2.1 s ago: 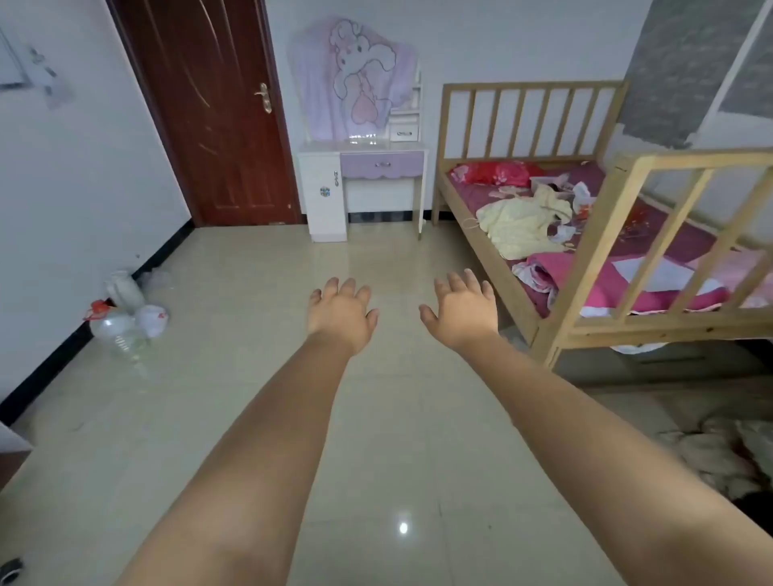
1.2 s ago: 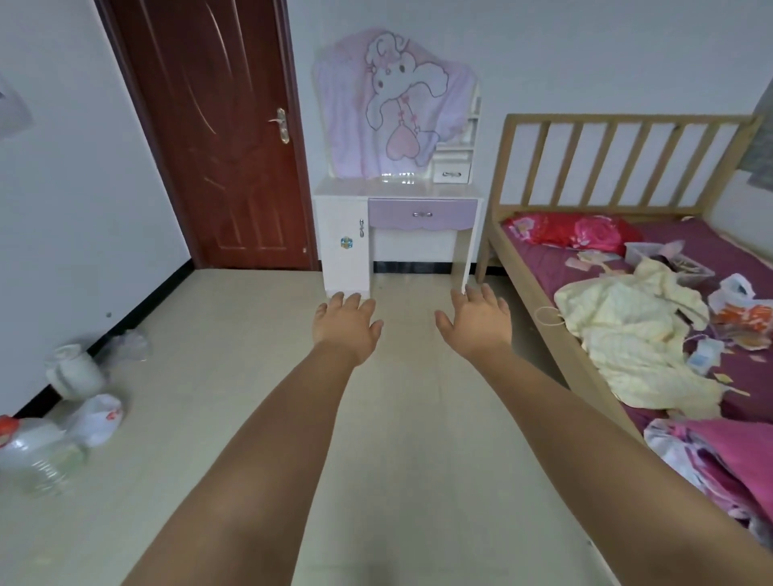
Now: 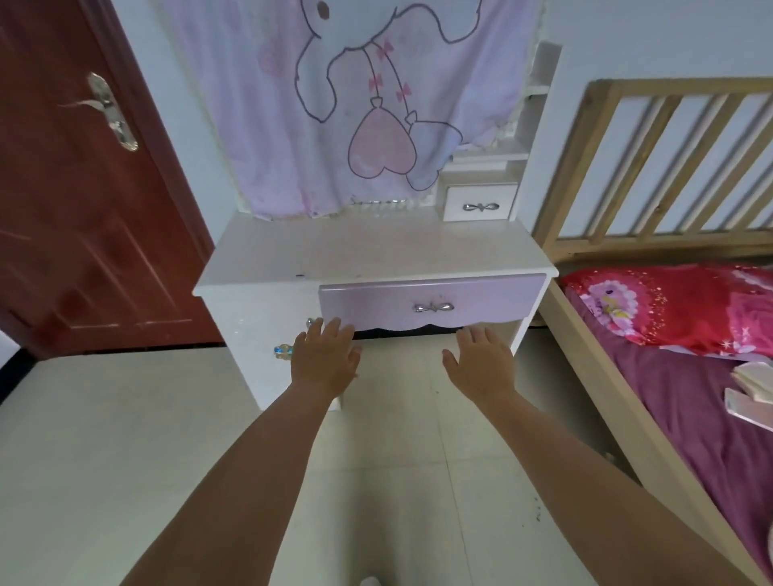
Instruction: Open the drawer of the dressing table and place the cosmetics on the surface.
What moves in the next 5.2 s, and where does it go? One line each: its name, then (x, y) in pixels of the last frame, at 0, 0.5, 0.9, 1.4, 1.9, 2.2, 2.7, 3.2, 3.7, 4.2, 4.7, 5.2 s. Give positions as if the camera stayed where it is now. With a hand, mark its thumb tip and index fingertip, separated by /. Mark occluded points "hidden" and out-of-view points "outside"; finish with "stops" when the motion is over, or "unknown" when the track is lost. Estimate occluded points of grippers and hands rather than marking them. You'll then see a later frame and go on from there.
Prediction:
lilac-fronted wooden drawer: (432, 303) (432, 303) (439, 310) (450, 332) (451, 355) (456, 356) (451, 355) (459, 374) stops
square brown foundation bottle with black cap: hidden hidden hidden (360, 306) (360, 306) (360, 306) (360, 306) (360, 306) (355, 317) (309, 276) (231, 264) (226, 267)
square mirrored compact with ring logo: hidden hidden hidden (401, 309) (401, 309) (401, 309) (401, 309) (401, 309) (395, 326) (345, 271) (262, 259) (263, 260)
left hand: (356, 346)/(348, 338) (366, 292)/(361, 281) (354, 313)/(355, 292) (342, 346)/(353, 332) (346, 383)/(358, 367) (349, 380)/(360, 366) (346, 370)/(356, 356) (365, 334)/(357, 337) (357, 339)/(347, 338) (311, 290)/(308, 288) (227, 262)/(230, 267) (232, 275)/(229, 266)
right hand: (447, 349)/(461, 337) (430, 308)/(425, 315) (425, 317)/(423, 311) (432, 353)/(430, 347) (434, 371)/(436, 361) (435, 371)/(434, 359) (432, 363)/(429, 353) (397, 351)/(396, 359) (399, 338)/(403, 328) (348, 292)/(353, 280) (268, 279)/(271, 270) (290, 273)/(293, 267)

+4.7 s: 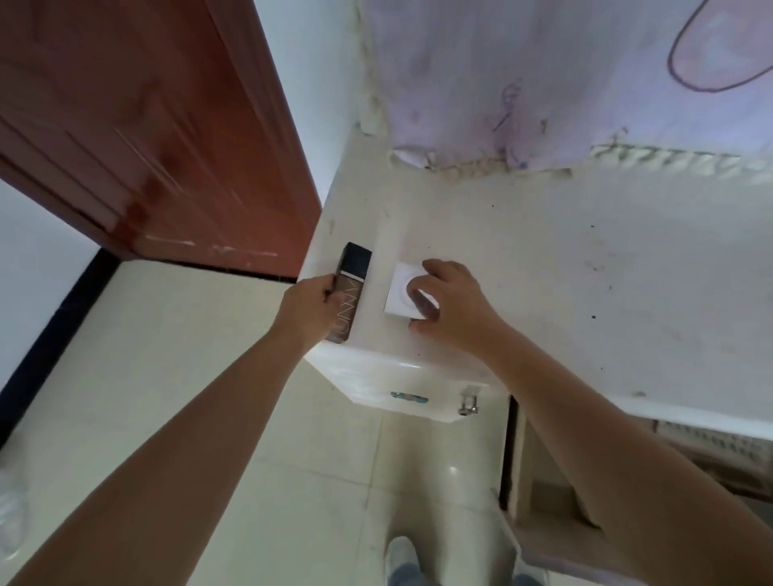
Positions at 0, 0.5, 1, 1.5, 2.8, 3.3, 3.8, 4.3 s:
small white lotion bottle: (627, 503) (633, 501) (639, 500) (630, 496) (468, 298) (467, 322) stops
rectangular mirrored palette: outside outside outside (769, 533) (555, 323) stops
rounded beige foundation bottle with black cap: (609, 440) (609, 440) (609, 440) (609, 440) (609, 440) (609, 440) (586, 465) (598, 484)
left hand: (338, 286)/(343, 291) (352, 347)/(346, 316) (627, 497)/(624, 474) (627, 490)/(609, 473) (469, 297)/(449, 268) (615, 486)/(611, 457) (606, 478)/(573, 452) (602, 486)/(585, 475)
right hand: (417, 333)/(423, 311) (477, 358)/(480, 331) (726, 539)/(716, 517) outside/(745, 512) (543, 348)/(537, 295) (725, 511)/(715, 511) (711, 464)/(716, 409) (702, 472)/(694, 402)

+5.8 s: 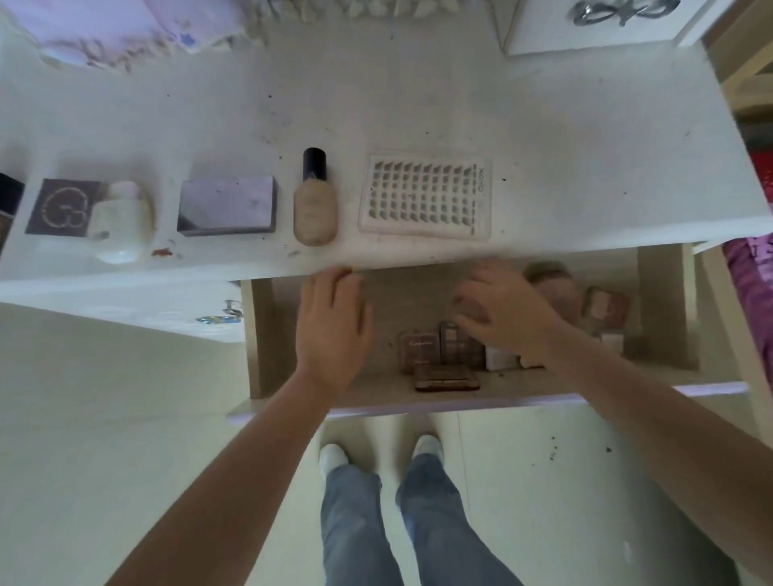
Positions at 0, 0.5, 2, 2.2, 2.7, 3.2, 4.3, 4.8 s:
small mauve eyeshadow quad: (419, 350) (425, 350) (527, 196) stops
tan contour palette: (446, 378) (442, 365) (597, 183) (604, 180) stops
dark nine-shade eyeshadow palette: (461, 344) (461, 344) (461, 344) (463, 345) (468, 346) (455, 335) (677, 94) (668, 93)
rounded pink compact: (556, 292) (556, 292) (556, 292) (556, 292) (549, 297) (560, 310) (705, 174) (709, 169)
left hand: (363, 297)/(354, 280) (410, 345)/(411, 334) (508, 178)/(503, 160) (514, 291)/(523, 270) (467, 338)/(478, 305) (439, 382)/(437, 323) (678, 127)/(657, 81) (587, 164)/(579, 144)
right hand: (448, 301)/(458, 295) (452, 365)/(443, 354) (643, 139)/(628, 137) (581, 286)/(574, 276) (551, 317)/(533, 273) (554, 338)/(555, 276) (708, 204)/(711, 144) (692, 209)/(706, 172)

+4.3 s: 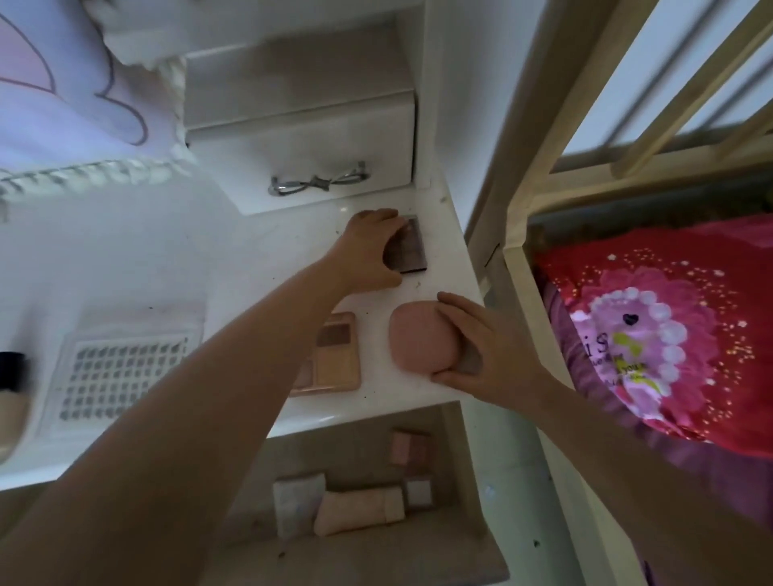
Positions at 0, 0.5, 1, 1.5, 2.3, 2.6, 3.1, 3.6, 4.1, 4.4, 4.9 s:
small round white jar: hidden hidden (191, 464) (185, 488) (252, 262) (260, 252) (249, 251) stops
clear pale eyeshadow palette: (298, 505) (298, 505) (292, 511) (301, 512) (315, 251) (324, 245) (324, 233) stops
peach cosmetic tube: (359, 510) (359, 510) (359, 510) (359, 510) (359, 510) (359, 510) (359, 510) (359, 506) (229, 439) (159, 296) (201, 270)
small pink blush case: (411, 449) (411, 449) (411, 449) (411, 449) (411, 449) (411, 449) (411, 449) (409, 441) (321, 366) (278, 280) (282, 285)
left hand: (407, 281)/(402, 224) (284, 348)/(291, 317) (183, 526)/(174, 485) (194, 506)/(201, 484) (259, 279)/(240, 237) (266, 271)/(254, 240) (315, 500)/(315, 466) (333, 492)/(336, 481) (197, 459)/(208, 430) (130, 307)/(149, 296) (179, 276)/(169, 275)
right hand: (429, 372)/(435, 299) (412, 378)/(415, 341) (291, 520)/(294, 480) (306, 507)/(299, 484) (318, 214)/(312, 203) (343, 239)/(334, 234) (372, 450)/(368, 439) (404, 455)/(404, 421) (322, 399)/(332, 364) (282, 289)/(284, 287) (288, 288)/(286, 276)

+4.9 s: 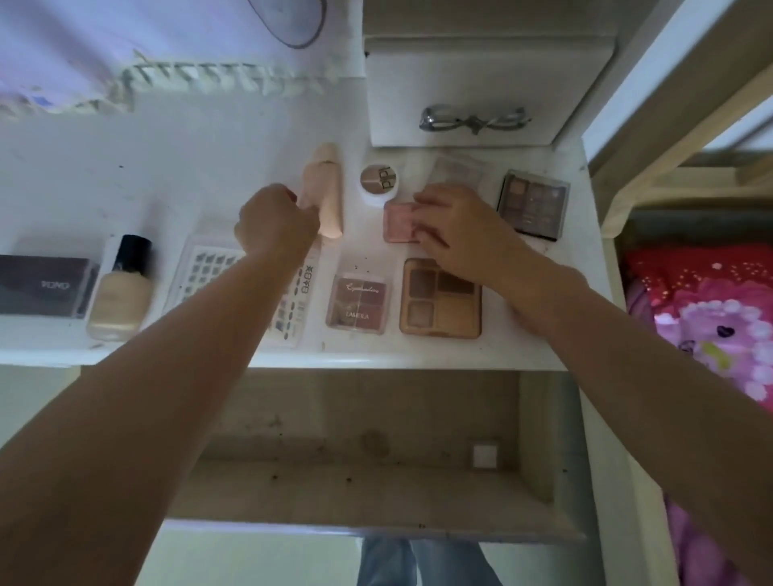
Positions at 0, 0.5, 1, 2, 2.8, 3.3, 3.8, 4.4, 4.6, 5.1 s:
lilac-fronted wooden drawer: (332, 465) (332, 465) (291, 440) (291, 454) (301, 454) (297, 451) (285, 449) (285, 424) (289, 414) (278, 383)
tiny clear square eyeshadow case: (484, 455) (483, 456) (444, 445) (239, 204) (263, 216) stops
left hand: (304, 195)/(288, 193) (359, 473)/(358, 439) (320, 528)/(328, 511) (176, 319)/(169, 287) (165, 526)/(177, 482) (171, 528)/(170, 515) (150, 509)/(153, 486) (154, 475)/(157, 341) (182, 428)/(183, 326) (165, 401)/(178, 358)
right hand: (418, 226)/(411, 214) (477, 452)/(488, 445) (432, 449)/(448, 428) (228, 212)/(255, 198) (295, 535)/(313, 491) (319, 533)/(316, 521) (299, 503)/(303, 491) (311, 450)/(353, 346) (315, 445)/(356, 352) (303, 402)/(337, 357)

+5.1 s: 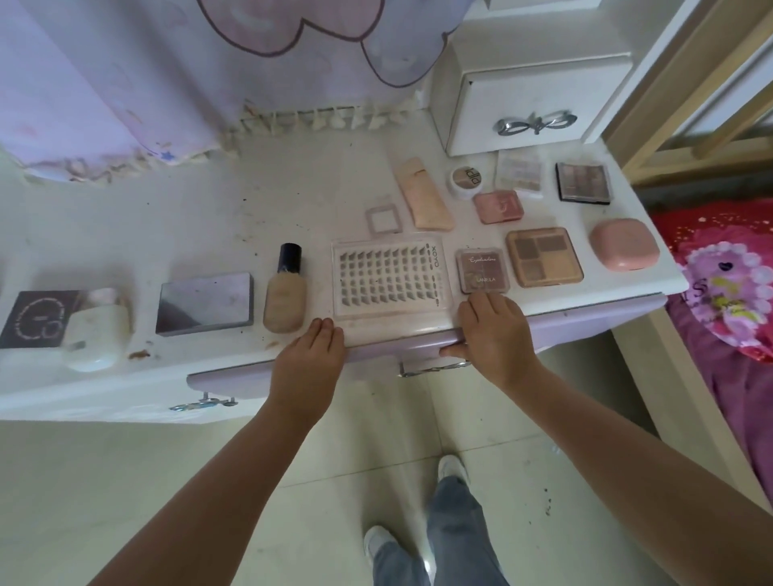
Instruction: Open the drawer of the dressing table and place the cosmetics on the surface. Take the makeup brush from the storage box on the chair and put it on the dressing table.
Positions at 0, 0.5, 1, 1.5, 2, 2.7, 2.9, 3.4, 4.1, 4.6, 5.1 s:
lilac-fronted wooden drawer: (435, 347) (431, 355) (451, 375) (451, 375) hidden hidden hidden hidden hidden hidden hidden
left hand: (316, 396)/(323, 353) (337, 417)/(326, 359) (253, 507)/(181, 473) unknown
right hand: (441, 371)/(470, 322) (440, 362)/(467, 322) (357, 429)/(350, 390) unknown

